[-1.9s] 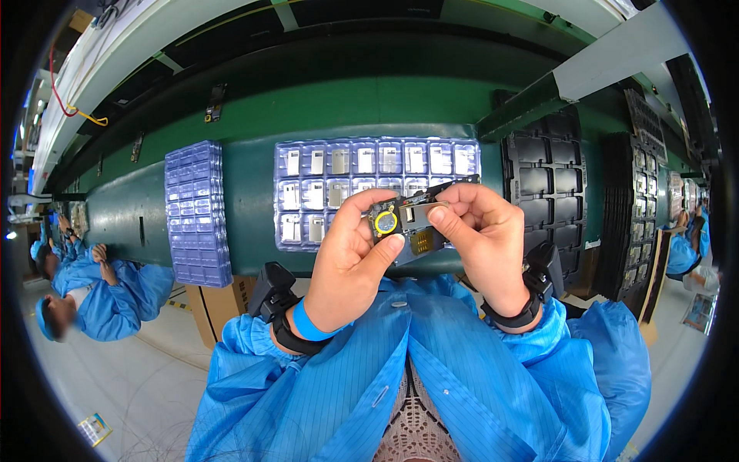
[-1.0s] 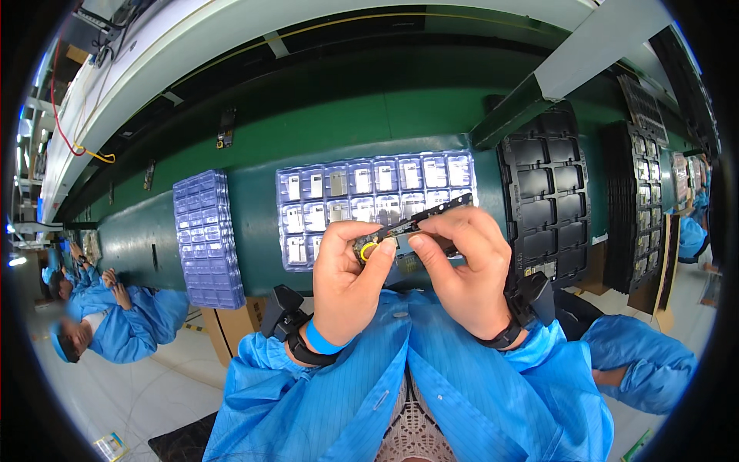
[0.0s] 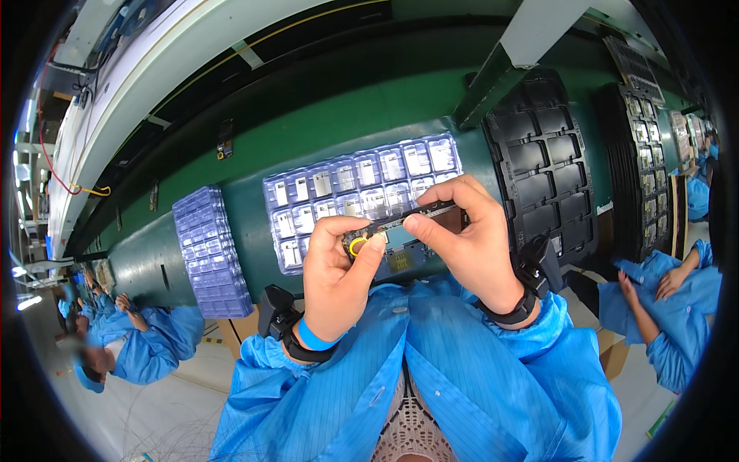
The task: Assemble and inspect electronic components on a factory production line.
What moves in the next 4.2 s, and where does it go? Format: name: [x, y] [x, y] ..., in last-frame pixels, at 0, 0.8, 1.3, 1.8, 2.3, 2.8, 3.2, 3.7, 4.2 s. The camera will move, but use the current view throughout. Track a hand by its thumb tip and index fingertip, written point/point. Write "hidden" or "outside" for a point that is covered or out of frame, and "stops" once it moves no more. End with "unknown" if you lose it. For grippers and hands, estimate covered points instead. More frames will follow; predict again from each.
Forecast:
circuit board with yellow ring: [404, 237] [474, 230] [550, 221] [538, 222] [536, 219] [541, 222] stops
circuit board with yellow ring: [224, 139] [224, 139] [224, 139] [224, 139] [224, 139] [271, 128] [271, 119] [216, 161] [313, 207]
small metal shield cover: [400, 236] [475, 225] [538, 214] hidden hidden hidden hidden hidden hidden
left hand: [378, 245]/[363, 224] [460, 229]/[453, 203] [486, 221]/[476, 191] [418, 207]/[408, 186] [272, 194]/[268, 180] [259, 143]/[247, 151] [266, 129]/[245, 133] [185, 188]/[190, 174] [253, 239]/[253, 215]
right hand: [413, 224]/[424, 203] [485, 227]/[501, 207] [565, 222]/[567, 212] [549, 219]/[552, 211] [548, 220]/[559, 213] [564, 259]/[575, 253] [499, 241]/[511, 227] [355, 219]/[362, 209] [391, 188]/[388, 181]

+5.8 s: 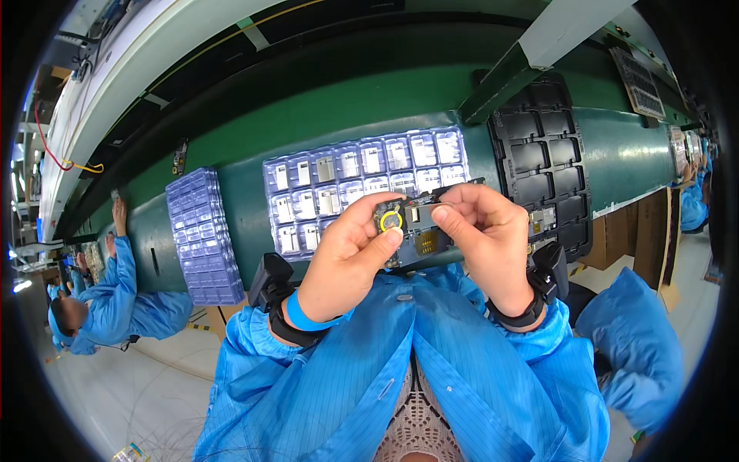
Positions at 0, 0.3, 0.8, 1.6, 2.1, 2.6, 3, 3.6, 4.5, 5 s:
circuit board with yellow ring: [425, 222] [428, 220] [426, 208] [436, 223] [466, 228] [513, 231] [528, 218] [525, 186] [535, 193] [534, 189]
circuit board with yellow ring: [180, 157] [180, 157] [180, 157] [180, 157] [180, 157] [180, 157] [180, 157] [180, 157] [219, 136] [229, 130]
small metal shield cover: [424, 216] [427, 215] [419, 216] [432, 220] [462, 223] [513, 226] [528, 210] [521, 183] hidden hidden
left hand: [399, 234]/[404, 198] [403, 233]/[408, 197] [403, 221]/[397, 204] [408, 224]/[401, 206] [445, 223]/[440, 206] [505, 225]/[502, 206] [522, 215]/[517, 193] [393, 180]/[381, 162] [226, 154]/[223, 153] [232, 148]/[210, 145]
right hand: [438, 212]/[442, 204] [442, 209]/[444, 201] [434, 217]/[441, 210] [462, 205]/[482, 182] [475, 217]/[491, 202] [526, 227]/[536, 212] [555, 221]/[553, 209] [543, 183]/[545, 177] [545, 204]/[556, 198] [507, 216]/[522, 205]

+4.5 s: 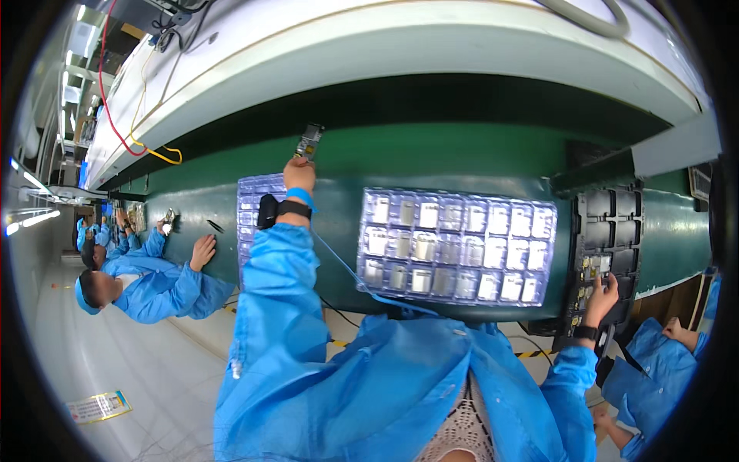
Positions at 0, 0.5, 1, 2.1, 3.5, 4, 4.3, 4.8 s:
circuit board with yellow ring: [308, 143] [315, 140] [343, 148] [492, 278] [501, 286] [501, 277] [499, 278] [492, 287]
left hand: [311, 161]/[306, 159] [314, 153]/[292, 145] [321, 164]/[318, 158] [481, 305]/[489, 266] [498, 307]/[507, 268] [504, 301]/[500, 282] stops
right hand: [599, 278]/[609, 274] [570, 290]/[584, 282] [412, 251]/[430, 241] [538, 301]/[537, 289] [528, 293]/[532, 284] [532, 302]/[545, 291] [539, 302]/[549, 292] [540, 301]/[558, 290]

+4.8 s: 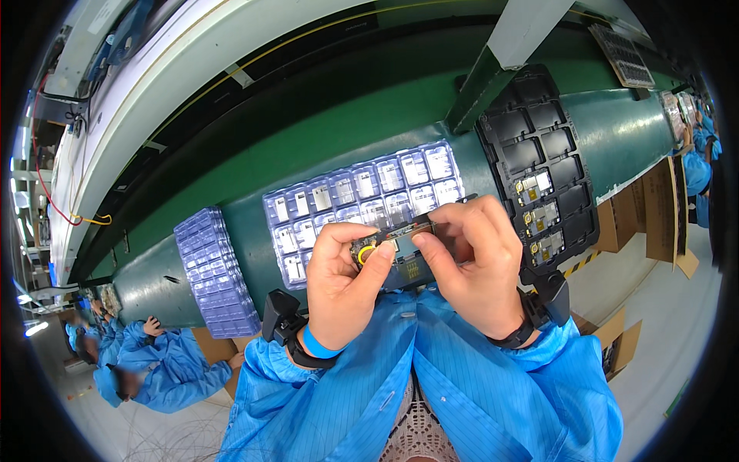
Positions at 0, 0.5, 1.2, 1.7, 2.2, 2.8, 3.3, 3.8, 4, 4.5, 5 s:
circuit board with yellow ring: [410, 245] [414, 244] [408, 225] [412, 231] [414, 234] [423, 243] [468, 233] [529, 166] [527, 157] [515, 155] [528, 155]
small metal shield cover: [406, 244] [405, 241] [403, 234] [406, 236] [408, 235] [418, 238] [466, 226] [524, 159] [522, 153] hidden hidden
left hand: [389, 250]/[373, 232] [387, 247]/[371, 231] [383, 244]/[364, 226] [386, 247]/[367, 229] [388, 245]/[370, 230] [399, 242]/[385, 224] [453, 237]/[439, 211] [444, 213]/[429, 187] [374, 222]/[361, 205] [303, 272]/[293, 263] [293, 282]/[288, 279]
right hand: [427, 236]/[438, 217] [430, 234]/[445, 208] [425, 234]/[435, 220] [426, 229]/[436, 217] [426, 230]/[446, 208] [437, 230]/[453, 206] [482, 228]/[493, 205] [551, 166]/[552, 156] [544, 152]/[545, 143] [530, 156]/[539, 142] [547, 142]/[556, 132]

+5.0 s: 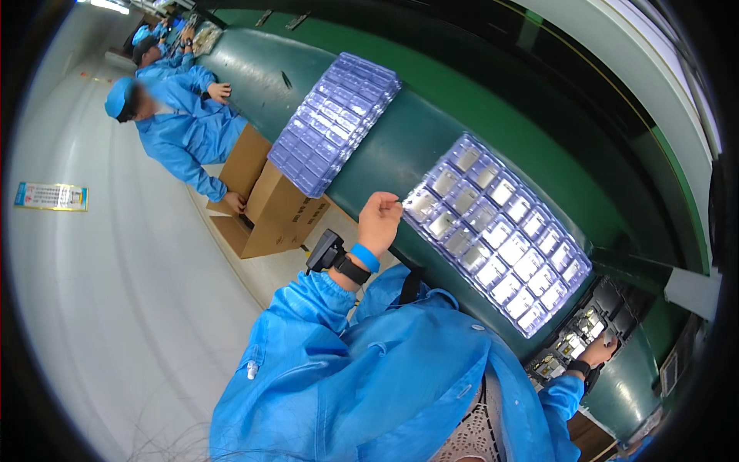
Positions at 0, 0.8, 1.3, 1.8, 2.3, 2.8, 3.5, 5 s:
circuit board with yellow ring: [298, 21] [298, 21] [298, 21] [298, 21] [298, 21] [298, 21] [298, 21] [333, 31]
left hand: [402, 206]/[398, 199] [384, 155]/[384, 161] [423, 166]/[421, 163] [431, 163]/[427, 153] [439, 172]/[437, 167] [402, 223]/[392, 215] [382, 269]/[378, 265] [338, 38]/[325, 40]
right hand: [605, 334]/[615, 336] [528, 243]/[536, 236] [483, 233]/[499, 222] [493, 201]/[507, 198] [500, 205]/[514, 203] [515, 190]/[527, 188] [517, 177]/[530, 175] [512, 226]/[527, 218]

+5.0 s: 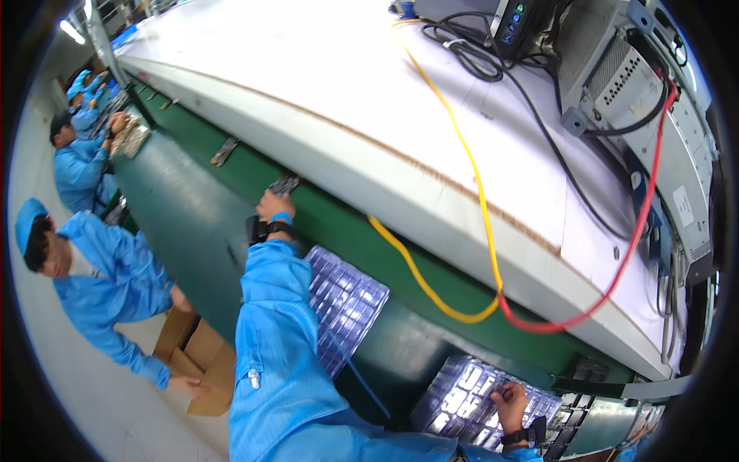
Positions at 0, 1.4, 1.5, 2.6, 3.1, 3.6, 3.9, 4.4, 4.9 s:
circuit board with yellow ring: [283, 186] [522, 429] [534, 436] outside outside outside stops
small metal shield cover: [499, 390] [572, 416] [575, 419] [572, 459] [588, 455] outside [566, 461] outside outside
left hand: [287, 194]/[270, 193] [484, 433]/[485, 408] [497, 438]/[500, 414] outside/[549, 453] outside/[553, 452] outside/[565, 450] outside/[566, 451] outside/[566, 453] outside/[560, 461]
right hand: [493, 399]/[506, 391] [568, 421]/[570, 417] [574, 424]/[574, 420] outside/[569, 461] [584, 460]/[587, 456] outside/[574, 458] outside/[571, 458] outside/[569, 459] outside/[567, 461]

